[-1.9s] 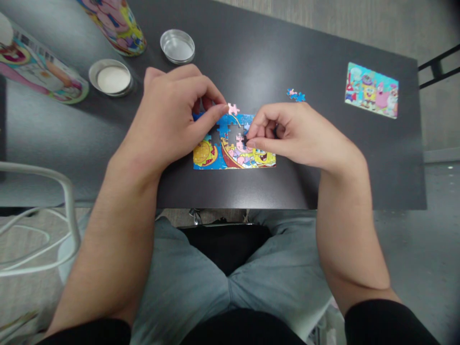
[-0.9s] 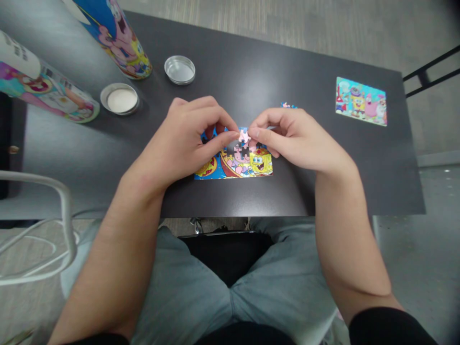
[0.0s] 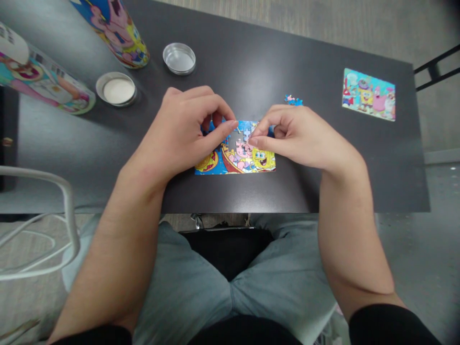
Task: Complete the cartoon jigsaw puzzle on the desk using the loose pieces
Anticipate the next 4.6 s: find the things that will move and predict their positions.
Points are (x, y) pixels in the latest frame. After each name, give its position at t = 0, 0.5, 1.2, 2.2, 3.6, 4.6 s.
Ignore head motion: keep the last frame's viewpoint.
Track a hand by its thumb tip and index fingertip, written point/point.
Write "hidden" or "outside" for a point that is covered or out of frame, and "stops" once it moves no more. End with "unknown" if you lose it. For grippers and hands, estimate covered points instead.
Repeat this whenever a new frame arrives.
pink puzzle piece: (245, 147) (245, 147) (244, 145) (250, 145) (249, 137) (254, 139)
left hand: (236, 126)/(231, 131) (237, 129)/(230, 131) (245, 152)/(238, 146) (254, 156)/(240, 144) (250, 137)/(237, 134) (251, 141)/(240, 137)
right hand: (246, 145)/(255, 147) (251, 143)/(255, 147) (246, 145)/(253, 147) (239, 147)/(250, 134) (246, 145)/(247, 142) (239, 140)/(258, 127)

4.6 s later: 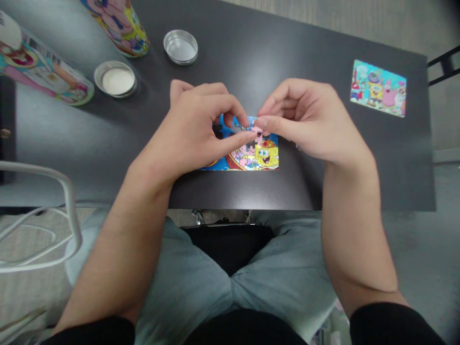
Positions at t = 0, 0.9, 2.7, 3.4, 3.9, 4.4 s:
pink puzzle piece: (257, 133) (240, 106) hidden (227, 93) stops
blue and pink puzzle piece: (295, 91) (295, 91) (246, 141) (233, 139) (248, 127) (247, 126)
left hand: (255, 136)/(243, 132) (235, 107)/(229, 115) unknown
right hand: (243, 134)/(263, 121) (309, 87)/(313, 90) (247, 141)/(248, 144) (230, 144)/(236, 142) (239, 130)/(249, 124) (239, 129)/(242, 126)

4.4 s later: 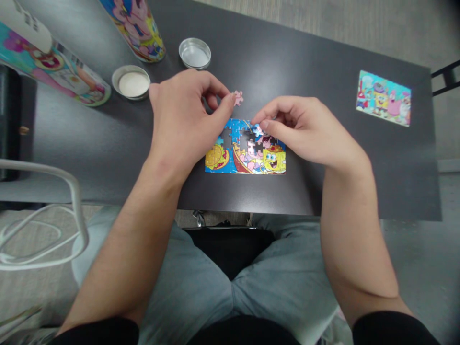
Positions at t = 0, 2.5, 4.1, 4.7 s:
blue and pink puzzle piece: (257, 129) (252, 139) stops
right hand: (249, 132)/(252, 130) (253, 135)/(254, 137) (284, 88)/(305, 96) (313, 125)/(315, 114)

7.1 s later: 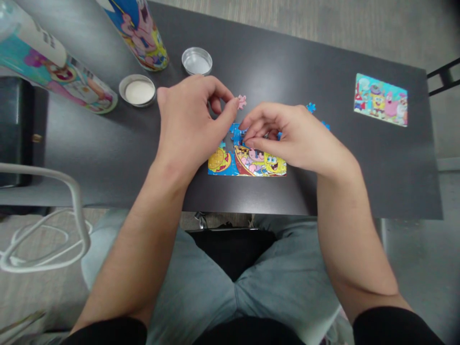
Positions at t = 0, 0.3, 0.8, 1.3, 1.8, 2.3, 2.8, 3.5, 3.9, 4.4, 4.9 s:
pink puzzle piece: (242, 103) (241, 102) (241, 102) (242, 102) (240, 102) (237, 102) (239, 107) (249, 113) (249, 113) (248, 113) (239, 101)
right hand: (246, 149)/(244, 140) (249, 147)/(250, 136) (249, 151)/(246, 144) (249, 146)/(243, 141) (253, 129)/(253, 128) (318, 119)/(319, 116) (332, 118)/(334, 114) (302, 114)/(300, 102) (315, 109)/(300, 105) (311, 121)/(306, 115) (318, 132)/(323, 124)

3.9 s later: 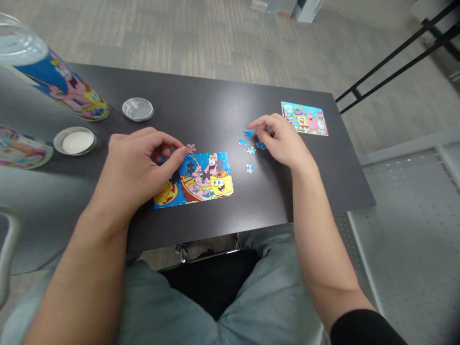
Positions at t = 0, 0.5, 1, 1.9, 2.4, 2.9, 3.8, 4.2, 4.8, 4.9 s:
pink puzzle piece: (190, 149) (190, 149) (182, 140) (191, 145) (189, 145) (187, 143) (184, 140) stops
blue puzzle piece: (261, 146) (261, 145) (262, 145) (259, 148) (256, 151) (258, 146) (238, 156) (236, 166) (242, 164) (242, 164)
left hand: (190, 152)/(184, 156) (186, 150)/(183, 155) (178, 143)/(176, 143) (187, 149)/(185, 151) (181, 148)/(182, 150) (182, 148)/(183, 149) (176, 144)/(180, 147) (177, 145)/(181, 147) (179, 145)/(177, 144) (178, 144)/(177, 143)
right hand: (257, 134)/(245, 132) (256, 144)/(250, 140) (263, 152)/(265, 145) (257, 154)/(265, 150) (254, 161)/(262, 151) (258, 153)/(261, 147) (234, 161)/(243, 156) (237, 167)/(243, 160) (248, 166)/(250, 159) (244, 172)/(248, 164)

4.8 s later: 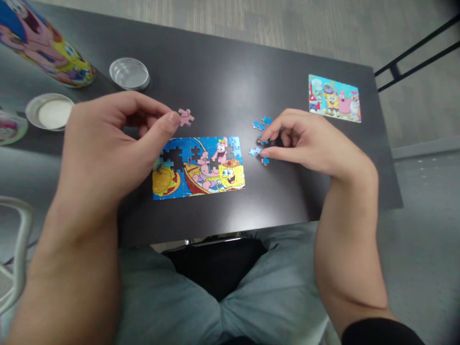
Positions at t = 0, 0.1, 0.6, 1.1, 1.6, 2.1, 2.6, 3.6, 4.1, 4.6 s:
pink puzzle piece: (185, 117) (186, 117) (183, 119) (185, 121) (184, 118) (158, 105) (156, 127) (181, 130) (192, 140) (193, 138)
blue puzzle piece with pale line: (258, 126) (258, 126) (258, 126) (255, 130) (252, 127) (186, 141) (192, 153) stops
left hand: (180, 123)/(179, 121) (180, 122)/(178, 120) (175, 124)/(174, 121) (174, 123)/(174, 121) (173, 121)/(178, 127) (143, 113)/(152, 115) (146, 133)/(153, 132) (174, 134)/(175, 140) (196, 139)/(186, 148) (185, 141)/(185, 146)
right hand: (262, 154)/(265, 146) (257, 161)/(263, 152) (276, 126)/(272, 117) (258, 133)/(254, 131) (249, 135)/(256, 130) (190, 154)/(191, 152) (194, 156)/(196, 156) (164, 135)/(189, 131) (187, 142)/(189, 133) (263, 103)/(271, 97)

